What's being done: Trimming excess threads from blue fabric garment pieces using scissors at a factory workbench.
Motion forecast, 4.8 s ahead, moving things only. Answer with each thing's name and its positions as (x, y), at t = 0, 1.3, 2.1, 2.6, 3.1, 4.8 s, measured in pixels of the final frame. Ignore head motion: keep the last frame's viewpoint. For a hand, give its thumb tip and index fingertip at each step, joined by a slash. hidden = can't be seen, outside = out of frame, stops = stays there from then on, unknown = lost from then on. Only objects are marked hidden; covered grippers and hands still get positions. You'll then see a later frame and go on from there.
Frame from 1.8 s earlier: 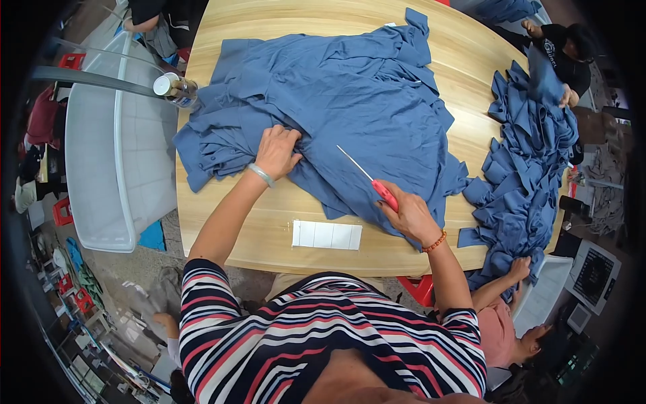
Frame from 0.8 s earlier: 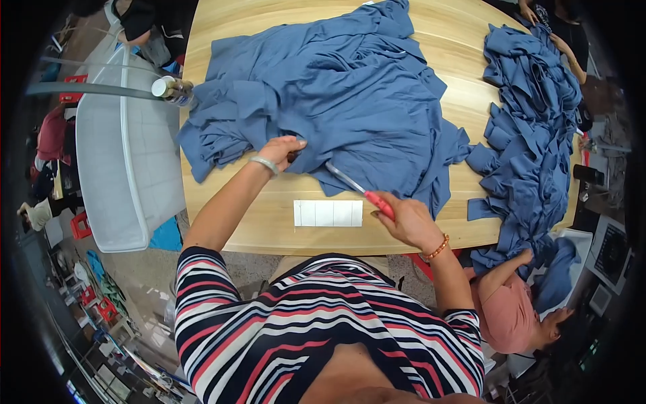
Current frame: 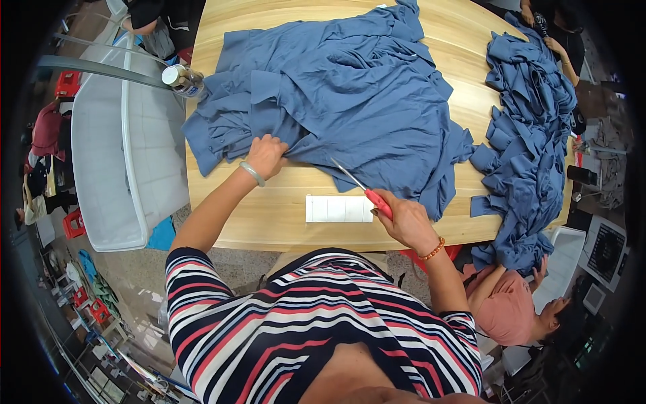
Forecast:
red-handled scissors: (367, 191) (459, 178) (417, 164) (475, 140) (414, 158) (334, 120)
blue shirt: (363, 121) (526, 168) stops
blue shirt: hidden (336, 132) (330, 144) (382, 121) (373, 118) (366, 108)
left hand: (285, 161)/(281, 152) (336, 157)/(334, 138) (257, 130)/(253, 135) (317, 110)/(317, 108) (277, 104)/(270, 103) (290, 100)/(293, 103)
right hand: (376, 212)/(378, 192) (455, 195)/(460, 177) (424, 195)/(420, 166) (471, 162)/(476, 144) (422, 181)/(420, 155) (345, 142)/(348, 125)

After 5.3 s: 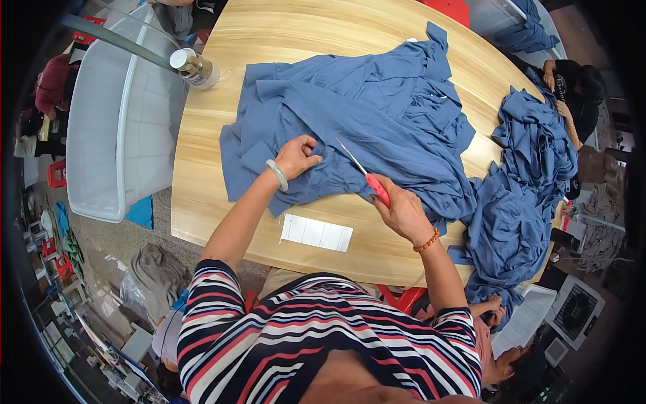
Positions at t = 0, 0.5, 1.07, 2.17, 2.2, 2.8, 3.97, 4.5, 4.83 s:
red-handled scissors: (367, 176) (349, 199) hidden (426, 141) (424, 137) (410, 136) (403, 91) (502, 140) (454, 185)
blue shirt: (373, 146) (375, 150) (404, 187) (508, 229) stops
blue shirt: (348, 76) (348, 76) (348, 76) (348, 76) (337, 111) (366, 135) (383, 124) (420, 101) (406, 121)
left hand: (319, 157)/(313, 148) (313, 151)/(309, 155) (412, 321)/(416, 317) (291, 170)/(292, 165) (307, 187)/(309, 182) (339, 174)/(335, 168) (360, 193)/(364, 198) (366, 94)/(378, 94) (359, 119)/(358, 122)
right hand: (373, 199)/(378, 176) (359, 221)/(360, 202) (392, 228)/(397, 209) (421, 163)/(429, 141) (419, 159)/(426, 138) (411, 160)/(417, 141) (390, 106)/(410, 93) (483, 159)/(492, 144) (448, 202)/(453, 187)

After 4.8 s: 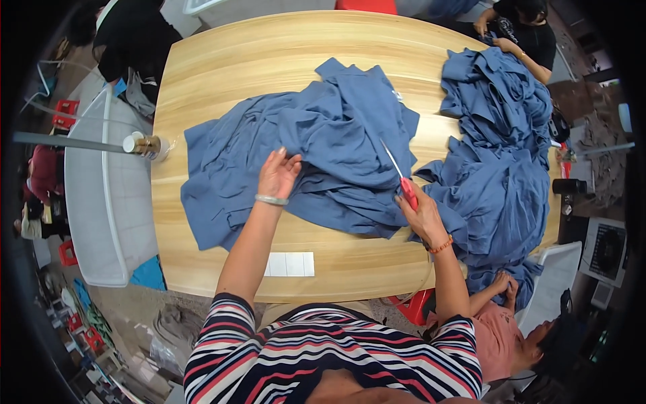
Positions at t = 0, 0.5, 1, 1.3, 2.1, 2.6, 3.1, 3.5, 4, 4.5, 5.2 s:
red-handled scissors: (402, 179) (338, 182) (347, 202) (349, 205) (451, 227) (489, 235) (334, 223) (280, 228) (324, 233) (308, 251) hidden
blue shirt: (343, 131) (345, 127) (352, 131) (351, 131) (416, 189) (487, 197) (487, 197) (487, 197) (487, 197) (487, 197) hidden
blue shirt: (247, 151) (247, 151) (247, 151) (247, 151) (247, 151) (247, 151) (279, 151) (278, 152) (282, 153) (279, 150) (499, 153)
left hand: (281, 149)/(282, 152) (309, 149)/(311, 151) (302, 148)/(305, 155) (304, 158)/(306, 165) (398, 317)/(423, 308) (357, 241)/(363, 220) (254, 201)/(257, 201) (269, 200)/(269, 204) (279, 209)/(279, 207) (269, 208)/(271, 206) (418, 293)/(423, 285)
right hand: (399, 199)/(403, 181) (350, 202)/(351, 182) (355, 222)/(358, 201) (354, 227)/(358, 207) (442, 203)/(446, 180) (477, 245)/(490, 236) (340, 242)/(339, 216) (290, 243)/(291, 226) (330, 250)/(332, 231) (318, 267)/(319, 250) (538, 220)/(550, 213)

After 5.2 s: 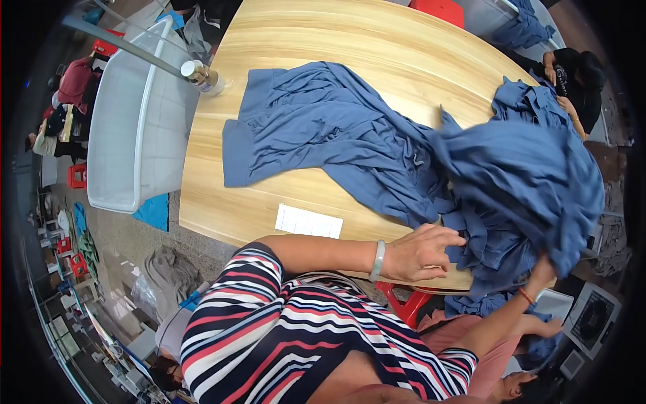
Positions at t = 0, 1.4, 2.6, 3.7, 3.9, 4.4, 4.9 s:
red-handled scissors: hidden (457, 146) (338, 193) (363, 212) (356, 217) hidden hidden
blue shirt: (525, 177) (508, 209) (508, 209) (508, 209) (508, 209) (508, 209) hidden
blue shirt: (338, 131) (344, 114) (364, 154) (356, 151) (351, 150) (390, 146) (531, 223)
left hand: (439, 276)/(445, 268) (261, 141)/(262, 137) (303, 186)/(304, 165) (296, 171)/(300, 142) (274, 169)/(278, 154) (347, 228)/(351, 220) (471, 302)/(486, 296)
right hand: (546, 247)/(559, 244) (455, 172)/(458, 146) (347, 209)/(349, 188) (366, 230)/(368, 208) (361, 234)/(365, 214) (348, 214)/(353, 205) (545, 271)/(551, 271)

